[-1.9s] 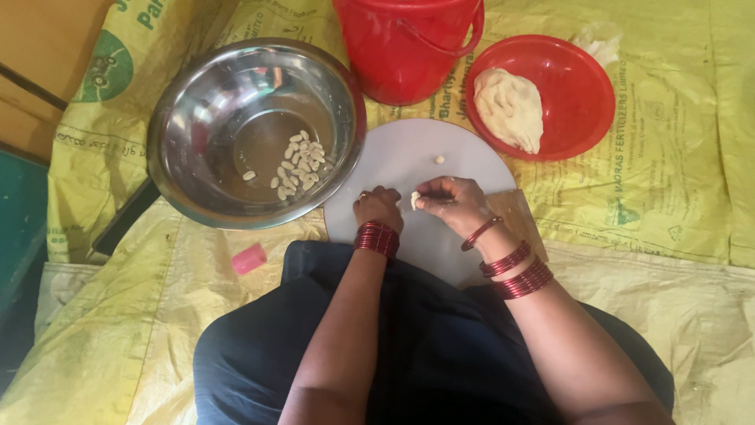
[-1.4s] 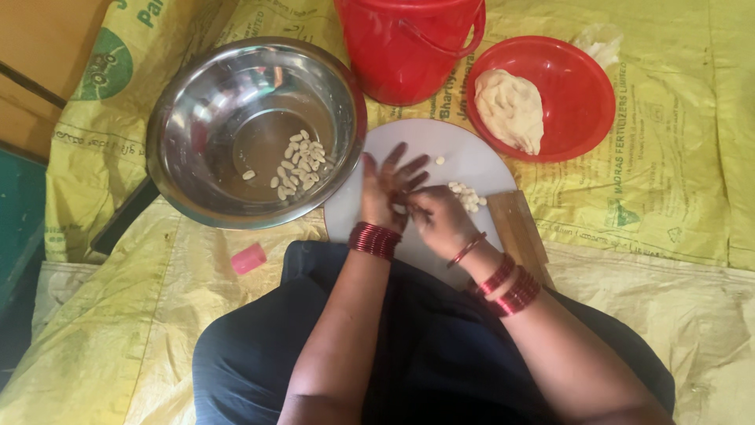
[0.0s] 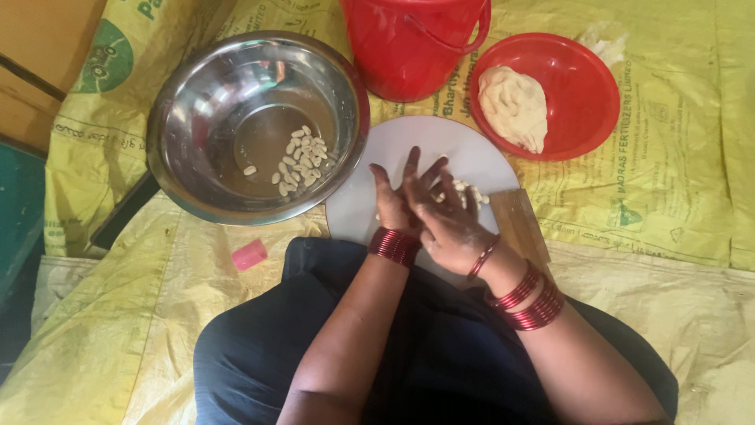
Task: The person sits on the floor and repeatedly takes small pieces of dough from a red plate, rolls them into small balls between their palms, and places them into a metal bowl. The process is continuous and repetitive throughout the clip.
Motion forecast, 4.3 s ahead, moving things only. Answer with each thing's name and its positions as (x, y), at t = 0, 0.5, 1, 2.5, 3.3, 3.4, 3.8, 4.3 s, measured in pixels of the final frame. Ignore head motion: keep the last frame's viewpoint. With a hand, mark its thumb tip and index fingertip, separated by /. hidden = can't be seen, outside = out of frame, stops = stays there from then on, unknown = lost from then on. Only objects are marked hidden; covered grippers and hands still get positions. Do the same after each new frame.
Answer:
small dough ball: hidden hidden hidden (428, 188) (418, 198) (410, 202) (388, 190) (396, 193)
short strip of dough: (377, 217) (402, 210) (423, 203) hidden (419, 218) (419, 218) hidden hidden
left hand: (363, 167)/(415, 147) (409, 204)/(396, 190) (418, 207)/(415, 199) (403, 199)/(401, 192) (388, 156)/(424, 158) (375, 155)/(425, 149) (329, 160)/(387, 132) (338, 163)/(393, 139)
right hand: (421, 232)/(405, 175) (481, 183)/(474, 174) (458, 203)/(441, 180) (452, 191)/(435, 188) (426, 196)/(422, 186) (417, 201)/(415, 193) (425, 226)/(397, 181) (434, 244)/(403, 195)

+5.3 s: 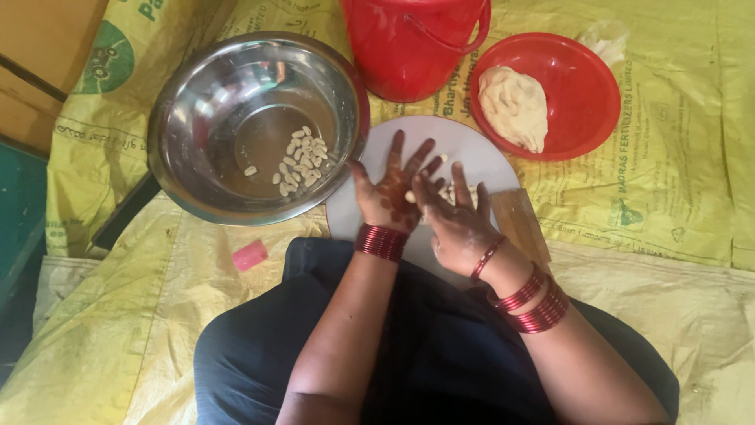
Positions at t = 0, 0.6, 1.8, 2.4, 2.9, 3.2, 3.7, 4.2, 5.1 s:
small dough ball: hidden hidden hidden hidden hidden hidden (427, 200) (422, 198) (413, 194)
left hand: (345, 163)/(400, 135) (352, 159)/(411, 134) (428, 203)/(427, 188) (436, 194)/(442, 189) (432, 192)/(435, 187) (432, 194)/(433, 185) (394, 202)/(395, 202) (336, 157)/(388, 137) (354, 160)/(412, 135)
right hand: (435, 238)/(415, 180) (433, 208)/(419, 164) (476, 192)/(469, 174) (446, 197)/(438, 187) (437, 199)/(438, 190) (440, 199)/(441, 193) (438, 199)/(430, 192) (407, 233)/(388, 207) (436, 221)/(421, 161)

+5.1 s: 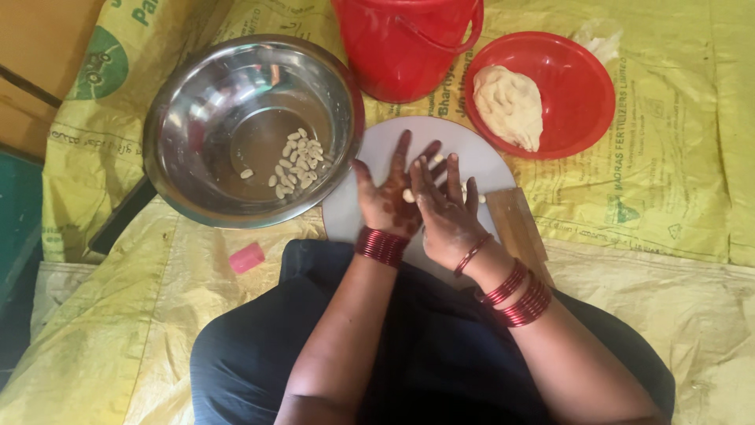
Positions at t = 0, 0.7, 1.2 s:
small dough ball: (408, 196) (400, 204) (444, 181)
left hand: (349, 163)/(407, 137) (350, 161)/(400, 136) (432, 177)/(437, 172)
right hand: (432, 223)/(416, 163) (404, 214)/(400, 171) (436, 189)/(442, 137)

